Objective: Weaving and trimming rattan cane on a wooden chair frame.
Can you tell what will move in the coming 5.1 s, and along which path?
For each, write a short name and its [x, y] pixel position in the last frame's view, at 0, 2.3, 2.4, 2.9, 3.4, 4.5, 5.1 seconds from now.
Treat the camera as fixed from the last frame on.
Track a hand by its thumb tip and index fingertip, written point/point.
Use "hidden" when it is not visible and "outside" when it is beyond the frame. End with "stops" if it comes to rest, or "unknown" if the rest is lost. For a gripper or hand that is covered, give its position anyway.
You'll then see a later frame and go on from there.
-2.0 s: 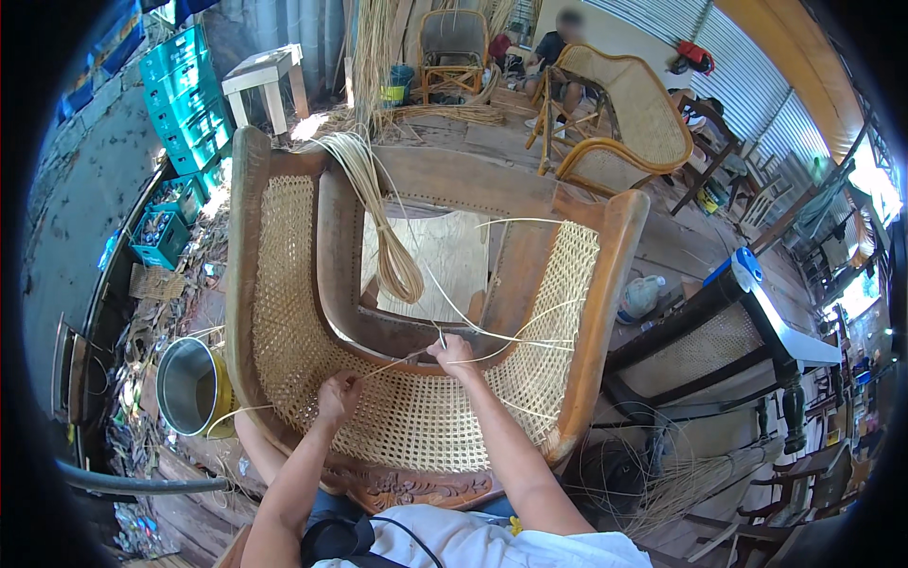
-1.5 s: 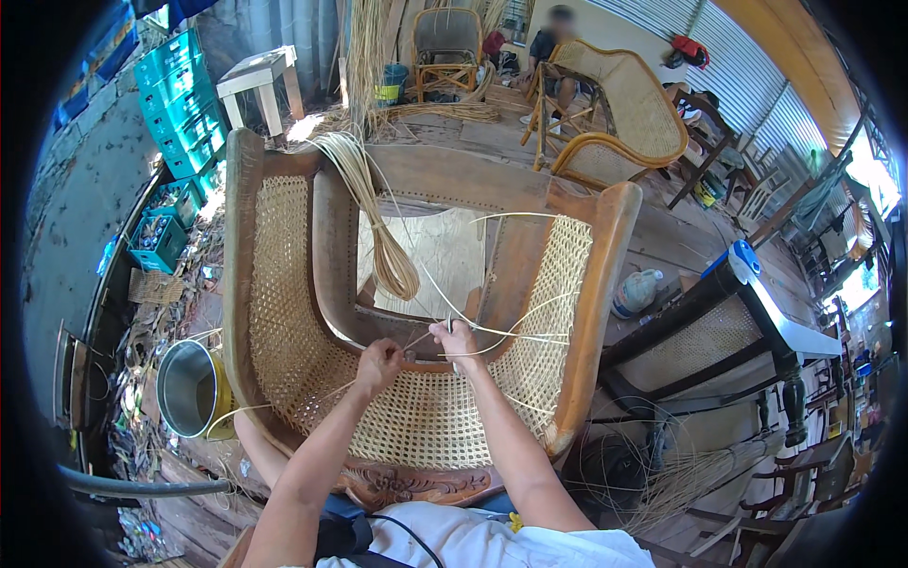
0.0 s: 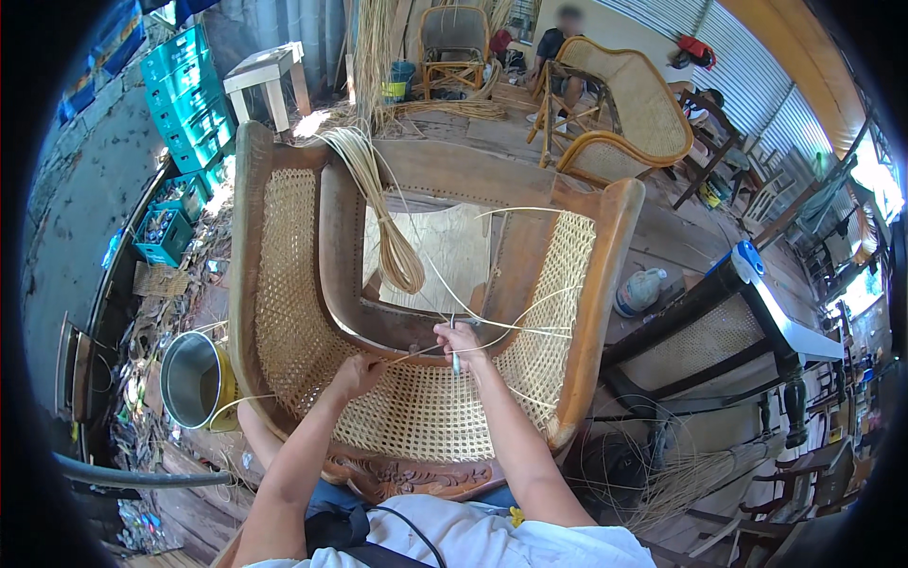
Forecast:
small metal cane tool with pale handle: [455, 348] [338, 390] [339, 389] hidden hidden hidden [389, 387]
single thin rattan cane strand: [407, 356] [319, 392] [320, 392] [330, 392] [361, 369] [341, 380] [344, 384]
left hand: [383, 366]/[381, 365] [311, 371]/[305, 368] [310, 371]/[305, 368] [316, 378]/[314, 373] [345, 370]/[336, 375] [336, 375]/[328, 373] [321, 389]/[315, 389]
right hand: [435, 327]/[436, 331] [344, 394]/[345, 387] [344, 397]/[344, 392] [337, 398]/[350, 384] [375, 368]/[391, 365] [351, 384]/[356, 376] [368, 372]/[367, 383]

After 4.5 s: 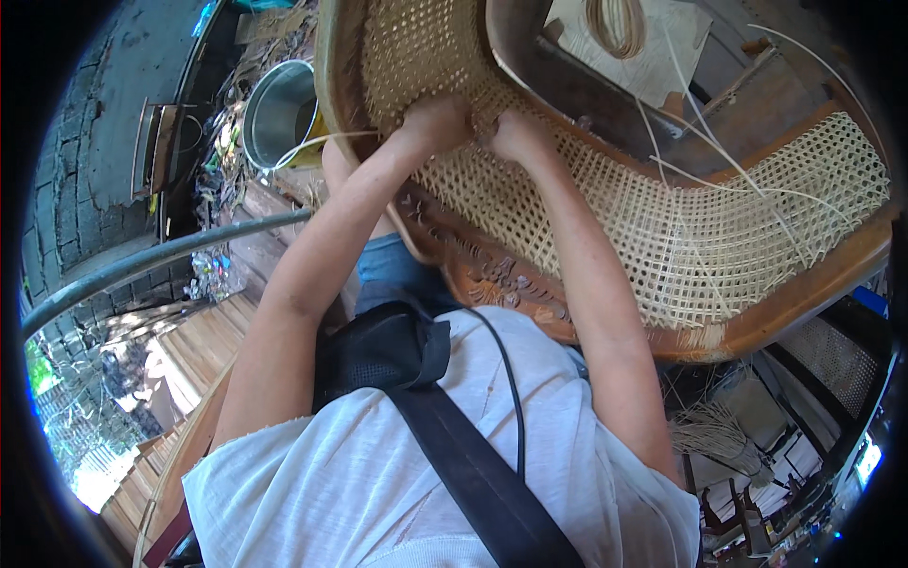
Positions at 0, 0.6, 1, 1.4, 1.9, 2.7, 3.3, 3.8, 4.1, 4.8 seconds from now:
small metal cane tool with pale handle: hidden [534, 164] [557, 150] [579, 138] [582, 192] [567, 235] stops
single thin rattan cane strand: [474, 136] [476, 142] [475, 148] [507, 143] [498, 154] [494, 148] stops
left hand: [469, 128]/[458, 122] [444, 142]/[435, 140] [441, 151]/[433, 149] [446, 157]/[440, 153] [451, 165]/[448, 164] [485, 182]/[476, 143] [502, 208]/[490, 157] [529, 224]/[522, 175] [538, 229]/[534, 179] [547, 228]/[545, 178]
right hand: [487, 145]/[496, 136] [514, 137]/[506, 148] [504, 149]/[508, 149] [575, 149]/[577, 147] [553, 161]/[557, 180] [542, 209]/[551, 220] stops

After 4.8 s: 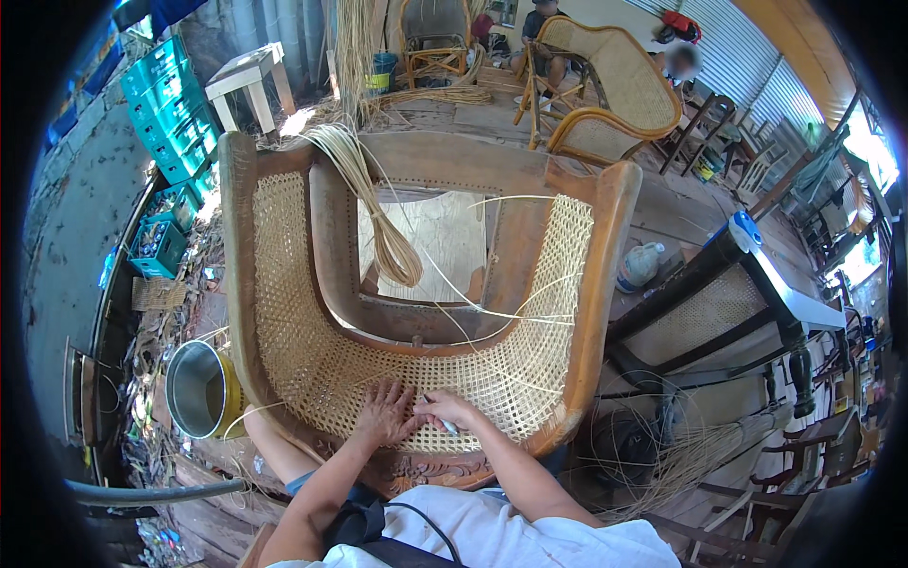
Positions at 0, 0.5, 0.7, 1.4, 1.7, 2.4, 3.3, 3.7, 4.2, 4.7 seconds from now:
small metal cane tool with pale handle: [441, 417] [439, 416] [439, 416] [440, 416] [441, 417] [439, 422] [432, 417] [437, 425] [441, 399] [373, 376]
single thin rattan cane strand: [360, 382] [360, 382] [360, 382] [360, 382] [360, 382] [360, 382] [360, 382] [360, 382] [376, 365] [354, 364]
left hand: [424, 418]/[408, 385] [425, 419]/[408, 385] [425, 419]/[408, 386] [424, 418]/[409, 386] [422, 419]/[410, 386] outside unknown
right hand: [414, 407]/[422, 412] [414, 406]/[423, 413] [414, 406]/[423, 413] [414, 406]/[421, 411] [413, 407]/[420, 412] [412, 402]/[422, 411] [406, 404]/[415, 410] [408, 409]/[417, 414] [429, 393]/[430, 399] [379, 375]/[381, 372]

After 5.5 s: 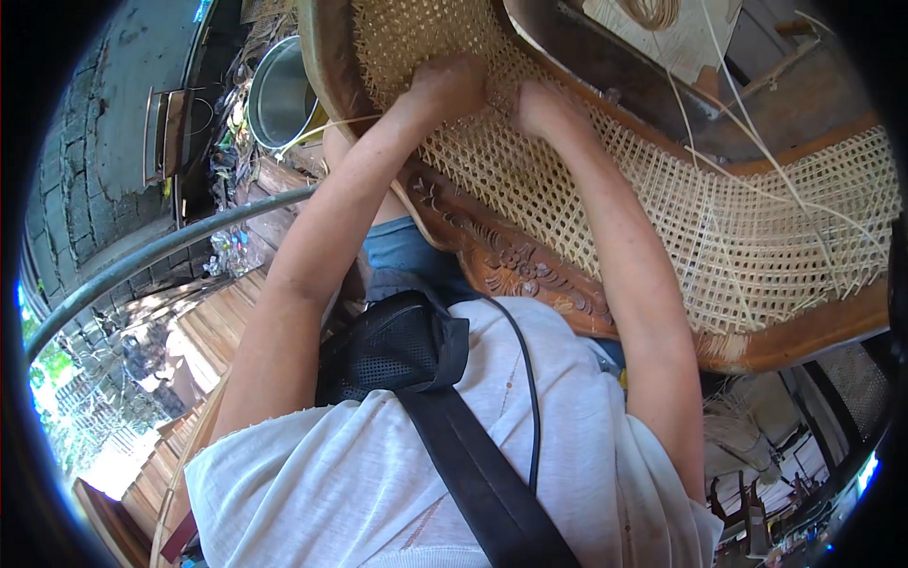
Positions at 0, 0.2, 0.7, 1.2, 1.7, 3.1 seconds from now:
single thin rattan cane strand: [499, 108] [507, 107] [544, 93] [507, 114] [542, 124] [577, 76]
left hand: [481, 91]/[475, 84] [496, 96]/[487, 92] [530, 94]/[525, 95] [505, 109]/[495, 100] [506, 118]/[503, 111] [557, 64]/[566, 66]
right hand: [531, 115]/[528, 100] [525, 116]/[536, 101] [549, 96]/[567, 98] [532, 117]/[529, 105] [580, 112]/[582, 109] [611, 65]/[615, 70]

